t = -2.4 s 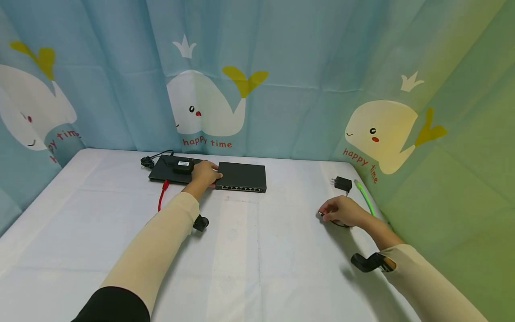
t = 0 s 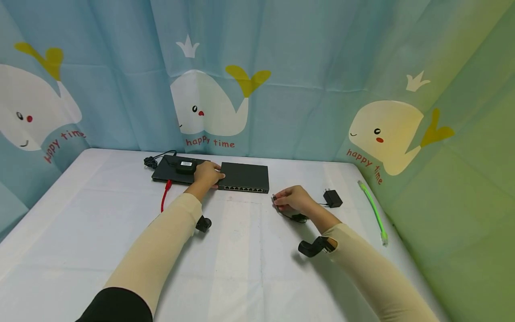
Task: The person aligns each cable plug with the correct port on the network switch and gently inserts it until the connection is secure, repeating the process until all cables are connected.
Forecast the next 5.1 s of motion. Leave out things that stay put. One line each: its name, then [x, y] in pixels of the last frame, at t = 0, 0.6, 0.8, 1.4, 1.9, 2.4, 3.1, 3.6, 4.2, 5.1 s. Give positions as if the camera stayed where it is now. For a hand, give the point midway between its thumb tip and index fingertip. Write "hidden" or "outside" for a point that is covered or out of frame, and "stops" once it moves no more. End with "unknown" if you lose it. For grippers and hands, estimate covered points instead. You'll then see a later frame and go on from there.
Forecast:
right hand: [284, 201] [278, 199] [276, 198] [276, 197] [276, 195] [277, 194] [275, 194] [276, 194] [301, 175] [375, 178]

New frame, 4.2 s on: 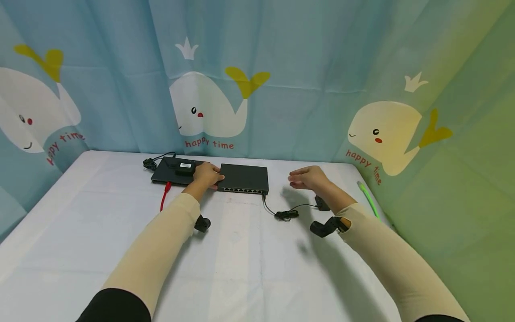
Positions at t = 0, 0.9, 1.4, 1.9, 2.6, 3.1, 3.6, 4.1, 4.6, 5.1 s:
green Ethernet cable: [374, 208] [374, 208] [374, 208] [374, 208] [374, 212] [372, 217] [369, 224] [366, 232] [351, 238] [334, 241]
right hand: [300, 176] [375, 178] [383, 196] unknown

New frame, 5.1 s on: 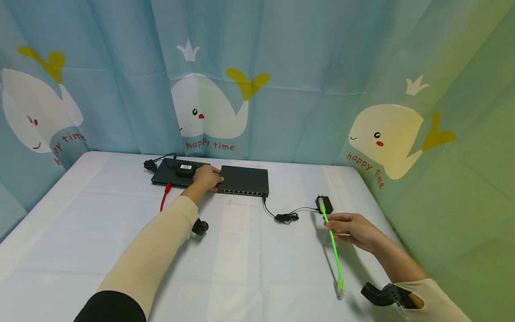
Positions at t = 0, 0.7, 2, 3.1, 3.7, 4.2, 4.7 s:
green Ethernet cable: [333, 244] [304, 251] [264, 246] [245, 235] [242, 233] stops
right hand: [335, 223] [305, 225] [270, 219] [252, 212] [250, 210] stops

